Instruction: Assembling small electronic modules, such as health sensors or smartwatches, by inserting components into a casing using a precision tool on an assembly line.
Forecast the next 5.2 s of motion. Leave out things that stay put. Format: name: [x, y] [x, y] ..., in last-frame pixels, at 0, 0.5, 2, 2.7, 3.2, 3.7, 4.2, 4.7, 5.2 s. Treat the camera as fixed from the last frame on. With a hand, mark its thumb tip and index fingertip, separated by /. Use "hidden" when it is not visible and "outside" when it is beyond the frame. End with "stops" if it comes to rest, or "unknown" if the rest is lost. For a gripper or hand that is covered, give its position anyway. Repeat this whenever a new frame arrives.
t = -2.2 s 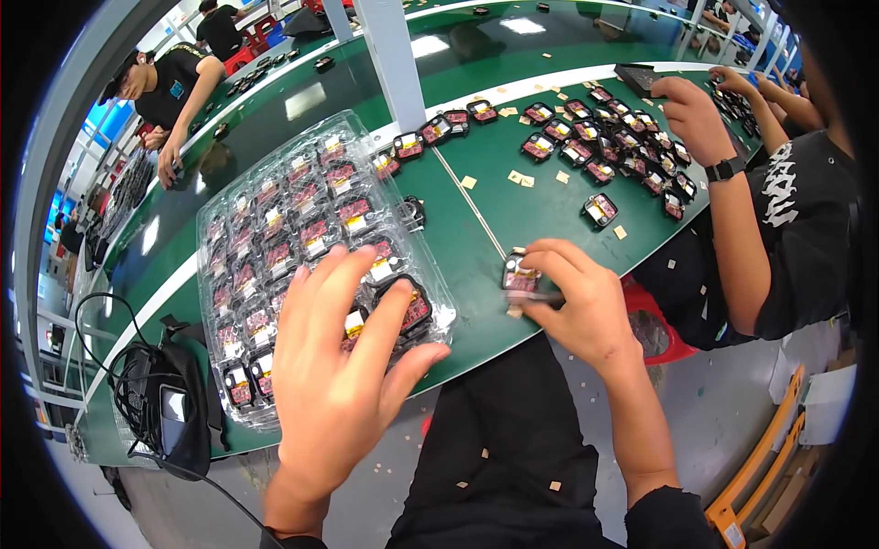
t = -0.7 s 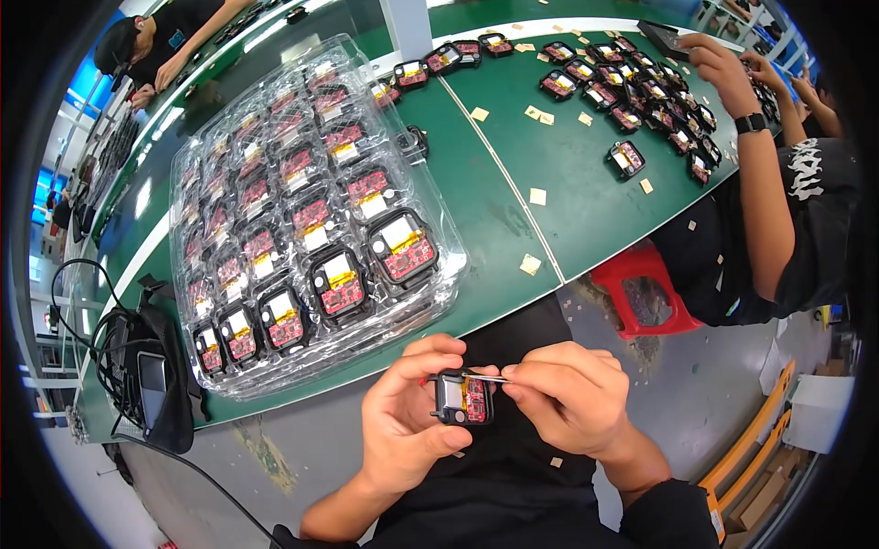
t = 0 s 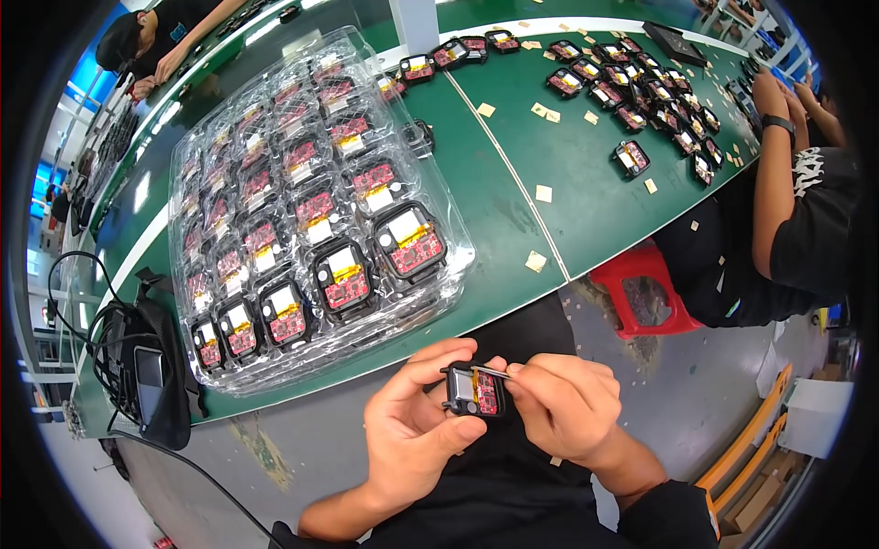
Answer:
black smartwatch casing with red circuit board: [475, 390] [444, 424] [209, 291] [196, 290] stops
black smartwatch casing with red circuit board: [630, 159] [630, 159] [608, 186] [492, 435] [473, 395] [457, 396] [467, 398] [468, 391] [463, 390]
metal tweezers: [503, 375] [528, 367] [609, 183] [541, 463] [516, 402] [494, 373] [494, 377] [495, 370] [495, 369]
left hand: [480, 430]/[462, 350] [452, 470]/[432, 379] [212, 282]/[202, 263] [461, 460]/[462, 345] [487, 399]/[465, 392] [463, 440]/[426, 347] [477, 440]/[439, 356] [480, 429]/[441, 350] [476, 429]/[440, 347]
right hand: [507, 380]/[515, 369] [531, 353]/[533, 335] [600, 191]/[610, 168] [493, 468]/[498, 409] [479, 439]/[481, 395] [517, 374]/[508, 356] [499, 383]/[507, 366] [517, 379]/[508, 359] [501, 376]/[508, 358]

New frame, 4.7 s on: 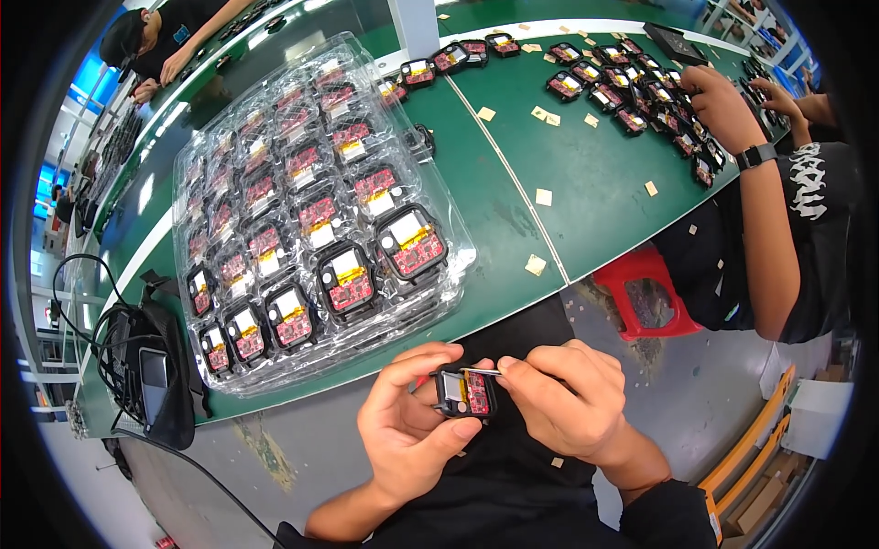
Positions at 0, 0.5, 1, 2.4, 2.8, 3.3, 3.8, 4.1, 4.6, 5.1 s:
black smartwatch casing with red circuit board: [467, 393] [463, 392] [469, 390] [237, 270] [228, 273] stops
black smartwatch casing with red circuit board: hidden hidden hidden [613, 154] [563, 226] [481, 415] [461, 396] [464, 398] [456, 397] [465, 400]
metal tweezers: [494, 372] [495, 371] [494, 371] hidden hidden [554, 459] [515, 380] [493, 383] [486, 377] [492, 380]
left hand: [479, 430]/[441, 352] [475, 430]/[440, 350] [486, 423]/[444, 358] [228, 269]/[212, 245] [195, 326]/[175, 315] [416, 419]/[471, 362] [457, 443]/[435, 357] [483, 443]/[441, 367] [438, 434]/[434, 358] [451, 440]/[445, 363]
right hand: [517, 381]/[508, 362] [500, 378]/[507, 360] [502, 378]/[506, 363] [608, 156]/[623, 150] [552, 263]/[581, 221] [491, 450]/[520, 403] [492, 421]/[508, 363] [500, 391]/[490, 368] [517, 388]/[501, 365] [521, 384]/[509, 371]

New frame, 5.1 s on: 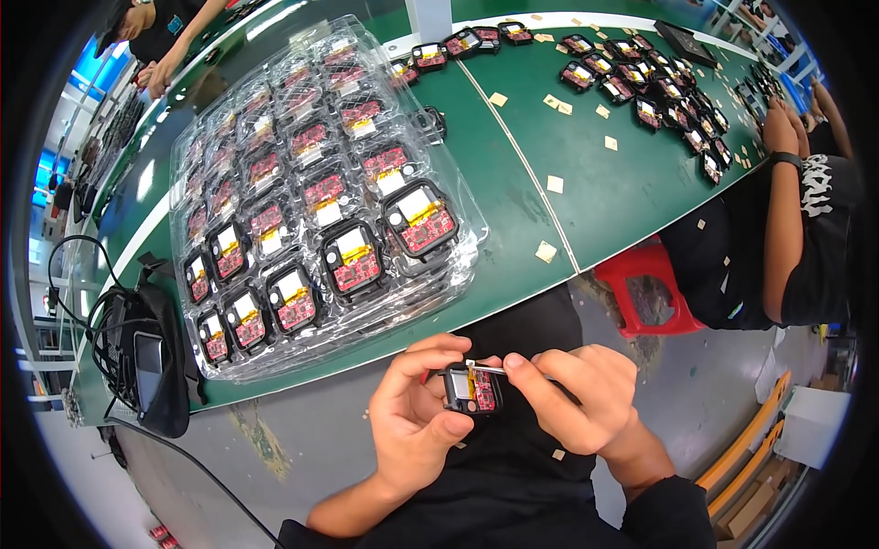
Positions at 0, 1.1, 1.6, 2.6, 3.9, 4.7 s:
left hand: [459, 430]/[452, 350] [463, 428]/[450, 353] [474, 427]/[455, 351] stops
right hand: [528, 375]/[518, 360] [520, 380]/[519, 361] [521, 375]/[513, 356] [526, 371]/[519, 353] [515, 375]/[512, 357] [513, 384]/[509, 366]

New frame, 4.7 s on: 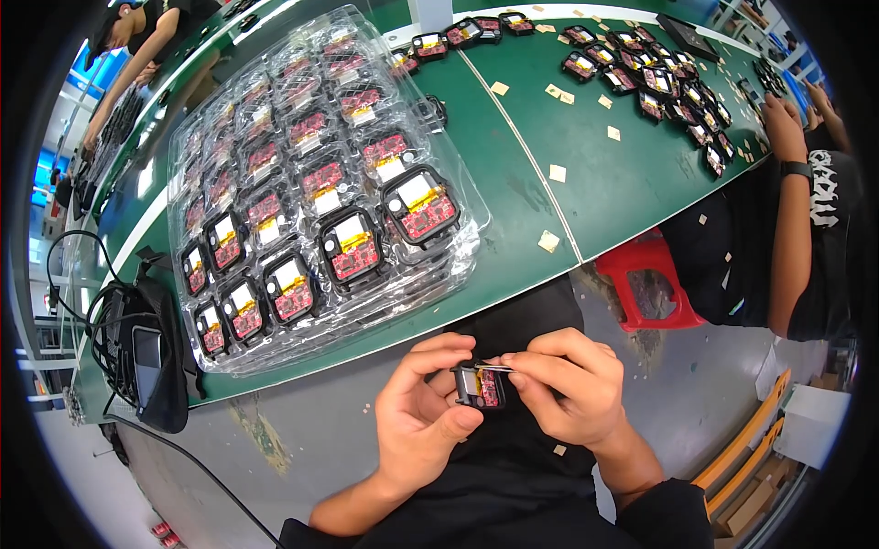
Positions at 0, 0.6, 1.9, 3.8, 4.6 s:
black smartwatch casing with red circuit board: [479, 386] [479, 385] [483, 384] [181, 194] [278, 217]
left hand: [479, 417]/[459, 348] [478, 417]/[462, 350] [479, 414]/[457, 355] [173, 186]/[174, 171] [286, 229]/[280, 204]
right hand: [515, 377]/[511, 359] [525, 372]/[519, 358] [519, 374]/[516, 361] [633, 135]/[641, 127] [629, 139]/[638, 130]

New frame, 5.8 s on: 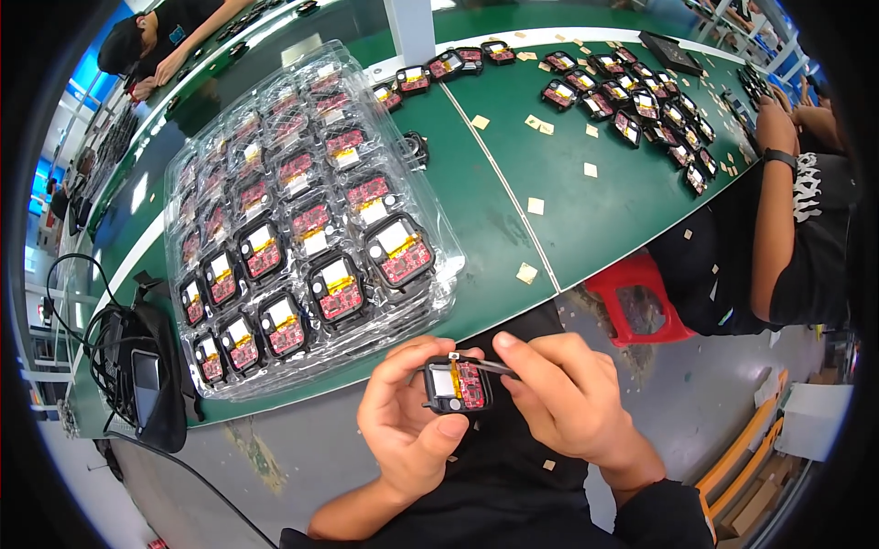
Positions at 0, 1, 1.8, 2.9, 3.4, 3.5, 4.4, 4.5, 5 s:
black smartwatch casing with red circuit board: [457, 384] [464, 389] [469, 392] [468, 392] [467, 398] [469, 399] [474, 394] [476, 395] [482, 394]
left hand: [459, 424]/[428, 341] [467, 427]/[438, 341] [467, 427]/[448, 353] [470, 421]/[439, 354] [480, 429]/[449, 358] [481, 431]/[453, 358] [478, 427]/[450, 354] [483, 428]/[452, 354] [488, 425]/[464, 358]
right hand: [507, 382]/[499, 344] [510, 378]/[511, 367] [524, 383]/[513, 366] [522, 386]/[513, 371] [523, 391]/[516, 372] stops

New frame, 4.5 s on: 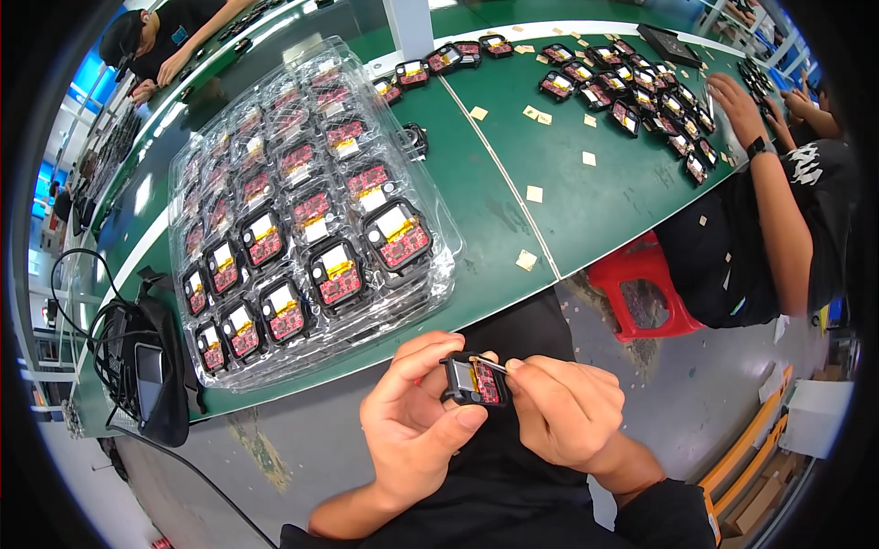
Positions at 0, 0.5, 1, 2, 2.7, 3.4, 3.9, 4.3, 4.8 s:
black smartwatch casing with red circuit board: [475, 382] [482, 381] [482, 387] [479, 387] [477, 393] [476, 397] stops
metal tweezers: [499, 366] [504, 368] [506, 372] [502, 372] [501, 379] [498, 384] stops
left hand: [483, 416]/[452, 341] [488, 413]/[463, 345] [485, 416]/[466, 354] [485, 413]/[465, 355] [478, 418]/[464, 360] [474, 422]/[459, 367] [472, 423]/[459, 364] [484, 424]/[474, 364] [475, 426]/[464, 366]
right hand: [520, 377]/[516, 361] [520, 378]/[520, 364] [524, 381]/[521, 368] [526, 378]/[522, 367] [520, 388]/[516, 376] [522, 392]/[516, 379] [521, 395]/[517, 382] [532, 390]/[529, 380] [525, 397]/[521, 385]

